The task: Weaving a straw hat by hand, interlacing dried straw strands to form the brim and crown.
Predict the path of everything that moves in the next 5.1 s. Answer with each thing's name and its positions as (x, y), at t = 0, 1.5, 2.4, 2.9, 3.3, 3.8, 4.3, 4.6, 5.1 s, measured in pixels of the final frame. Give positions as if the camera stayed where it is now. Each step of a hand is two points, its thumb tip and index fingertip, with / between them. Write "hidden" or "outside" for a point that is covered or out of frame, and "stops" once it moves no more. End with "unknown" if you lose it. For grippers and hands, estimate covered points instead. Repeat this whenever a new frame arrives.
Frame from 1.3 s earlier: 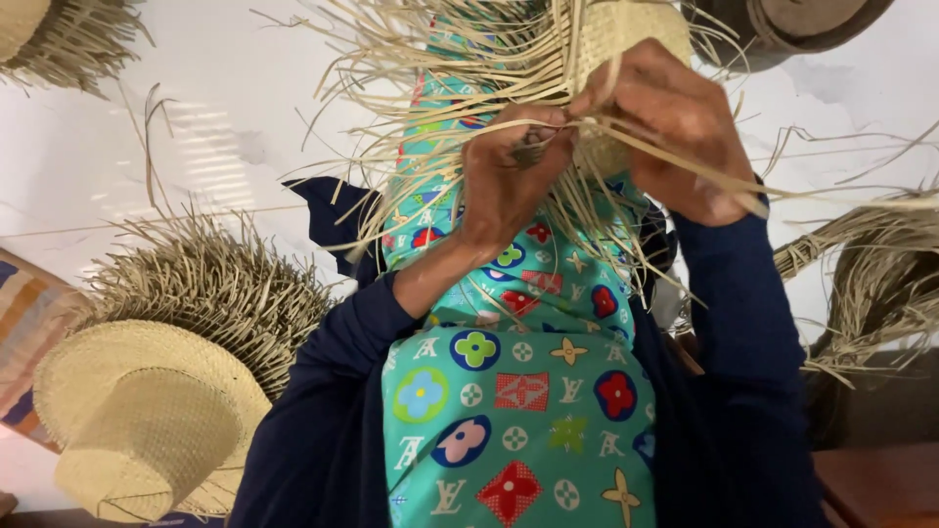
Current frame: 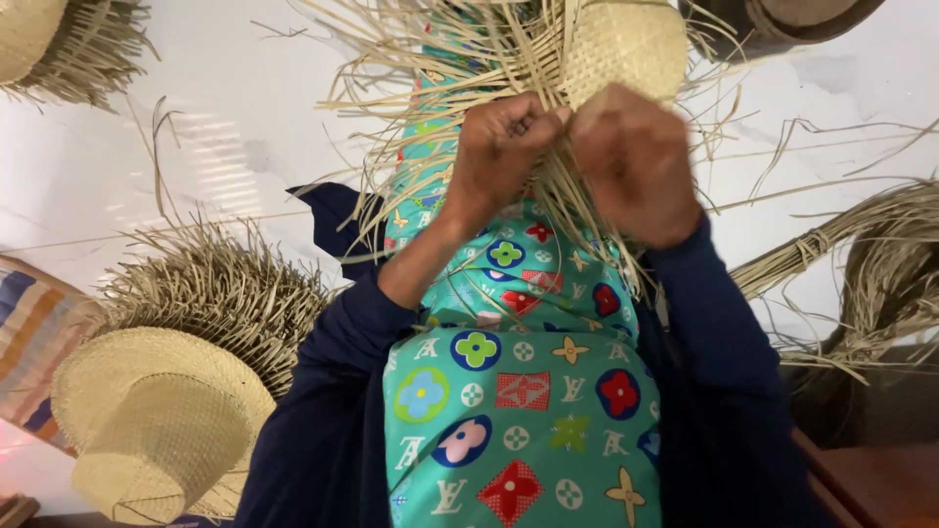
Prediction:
partly woven straw hat with loose strands: (616, 56) (609, 58) (610, 53) (606, 35) (610, 40) (589, 64) (601, 58) (606, 42) (606, 66)
left hand: (564, 118)/(543, 153) (545, 148)/(551, 147) (543, 145)/(548, 143) (548, 147)/(543, 150) (555, 143)/(553, 136) (537, 114)/(539, 116) (560, 110)/(545, 108) (556, 129)/(553, 117) (540, 107)/(543, 122)
right hand: (580, 145)/(580, 153) (559, 161)/(548, 162) (560, 149)/(559, 153) (550, 102)/(552, 117) (562, 119)/(566, 125) (563, 178)/(550, 165) (575, 145)/(553, 123) (570, 117)/(555, 90) (514, 174)/(504, 152)

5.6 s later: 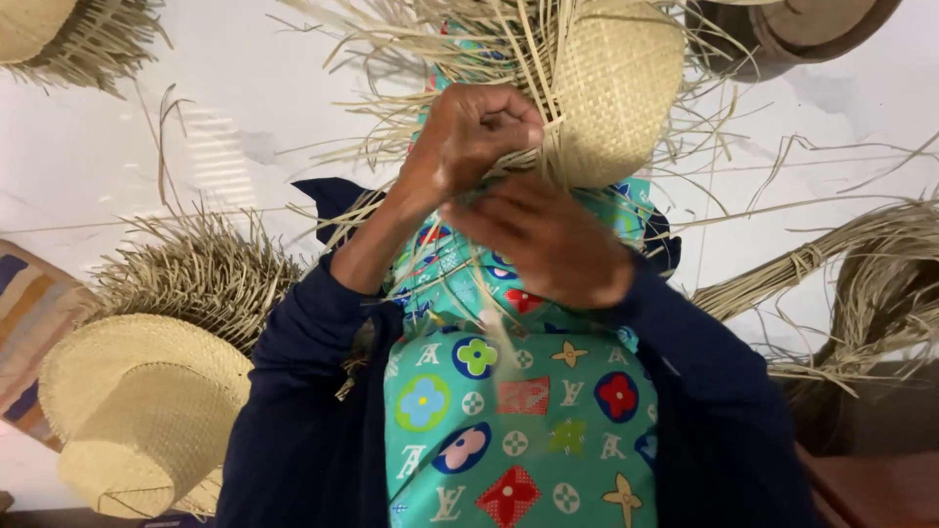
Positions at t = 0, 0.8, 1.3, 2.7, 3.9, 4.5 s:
partly woven straw hat with loose strands: (610, 85) (618, 53) (621, 46) (628, 60) (626, 77) (616, 59)
left hand: (534, 140)/(536, 140) (549, 149)/(555, 149) (553, 147)/(558, 143) (572, 147)/(575, 155) (576, 136)/(570, 146) (565, 146)/(566, 124)
right hand: (503, 241)/(461, 206) (569, 136)/(571, 139) (559, 139)/(573, 135) (583, 127)/(589, 138) (584, 177)/(570, 167) (597, 128)/(581, 120)

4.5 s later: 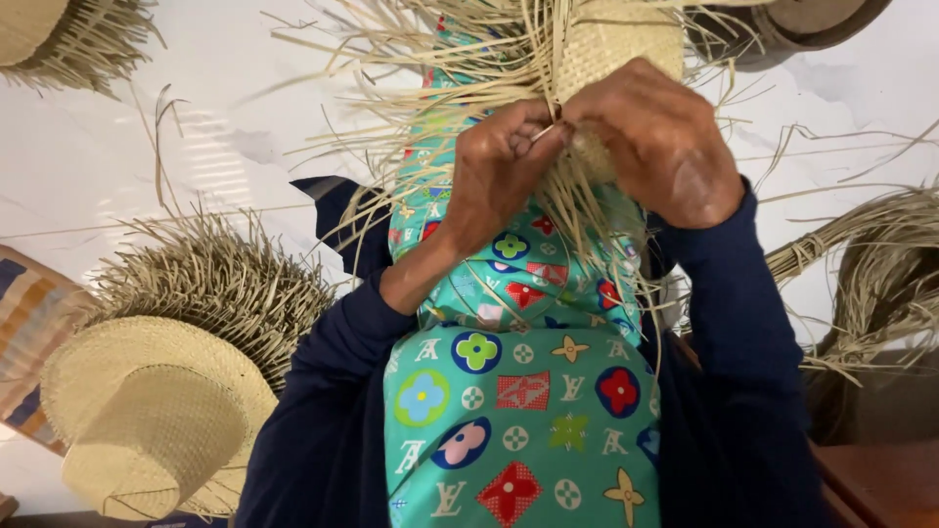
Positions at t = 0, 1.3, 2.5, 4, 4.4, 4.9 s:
partly woven straw hat with loose strands: (610, 47) (618, 41) (616, 52) (605, 59) (626, 70) (597, 46)
left hand: (560, 139)/(561, 116) (560, 118)/(561, 119) (549, 136)/(550, 131) (566, 142)/(575, 147) (561, 138)/(569, 142) (556, 129)/(556, 127)
right hand: (592, 119)/(574, 112) (582, 118)/(596, 120) (600, 132)/(573, 109) (616, 87)/(612, 83) (589, 167)/(582, 150) (597, 86)/(600, 82)

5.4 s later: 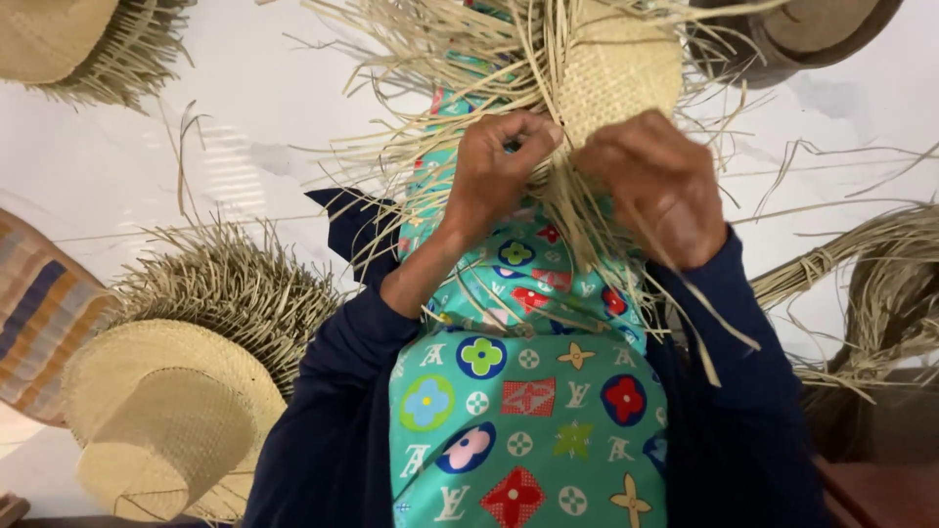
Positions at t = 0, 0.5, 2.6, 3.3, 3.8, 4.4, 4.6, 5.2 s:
partly woven straw hat with loose strands: (613, 65) (610, 58) (624, 85) (633, 67) (634, 59) (629, 106) (631, 104) (622, 75)
left hand: (556, 136)/(558, 141) (561, 123)/(551, 118) (570, 140)/(572, 129) (580, 149)/(571, 136) (588, 155)/(578, 133) (570, 150)/(571, 158) (564, 150)/(563, 155) (564, 141)/(566, 144)
right hand: (597, 155)/(584, 163) (579, 141)/(566, 139) (535, 236)/(525, 216) (592, 149)/(575, 118) (617, 140)/(613, 133) (509, 237)/(507, 221) (526, 252)/(488, 209) (623, 149)/(609, 128)

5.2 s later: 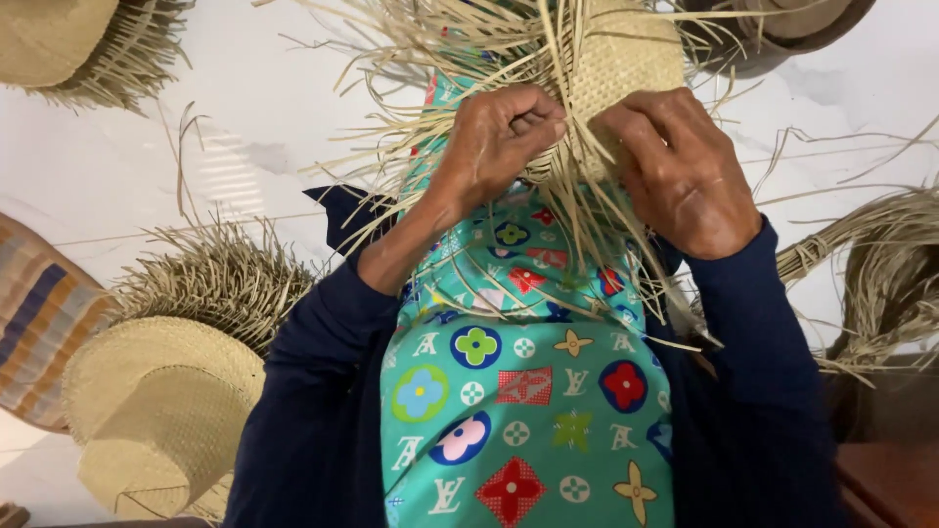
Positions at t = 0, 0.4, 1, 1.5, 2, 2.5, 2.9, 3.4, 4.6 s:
partly woven straw hat with loose strands: (616, 65) (615, 60) (612, 33) (616, 39) (621, 43) (632, 56) (622, 76) (612, 102) (608, 93)
left hand: (558, 132)/(560, 135) (560, 122)/(560, 131) (563, 121)/(568, 130) (567, 132)/(570, 126) (576, 136)/(575, 140) (568, 149)/(573, 143) (570, 141)/(562, 149) (555, 149)/(548, 146) (556, 120)/(547, 129)
right hand: (617, 140)/(603, 119) (628, 177)/(598, 152) (570, 116)/(583, 110) (581, 125)/(582, 112) (577, 117)/(585, 118) (572, 128)/(575, 120) (606, 140)/(618, 146) (531, 229)/(523, 206) (581, 196)/(564, 175)

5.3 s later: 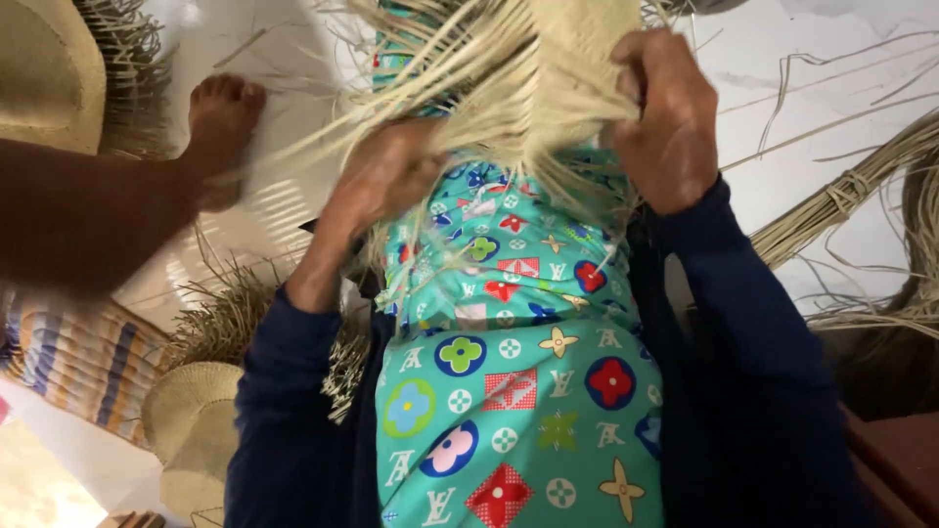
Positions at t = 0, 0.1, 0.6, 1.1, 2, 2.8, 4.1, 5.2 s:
partly woven straw hat with loose strands: (569, 59) (576, 61) (556, 55) (520, 47) (547, 46) (552, 16) (623, 5) (550, 17)
left hand: (429, 171)/(442, 151) (378, 166)/(392, 129) (280, 159)/(240, 126) (493, 63)/(491, 38) (507, 8)/outside (511, 32)/(498, 59) (563, 20)/(561, 18) (540, 108)/(557, 67)
right hand: (626, 112)/(617, 59) (632, 89)/(627, 39) (624, 91)/(625, 14) (549, 176)/(548, 107) (524, 195)/(520, 148) (516, 149)/(510, 106) (547, 120)/(527, 102) outside

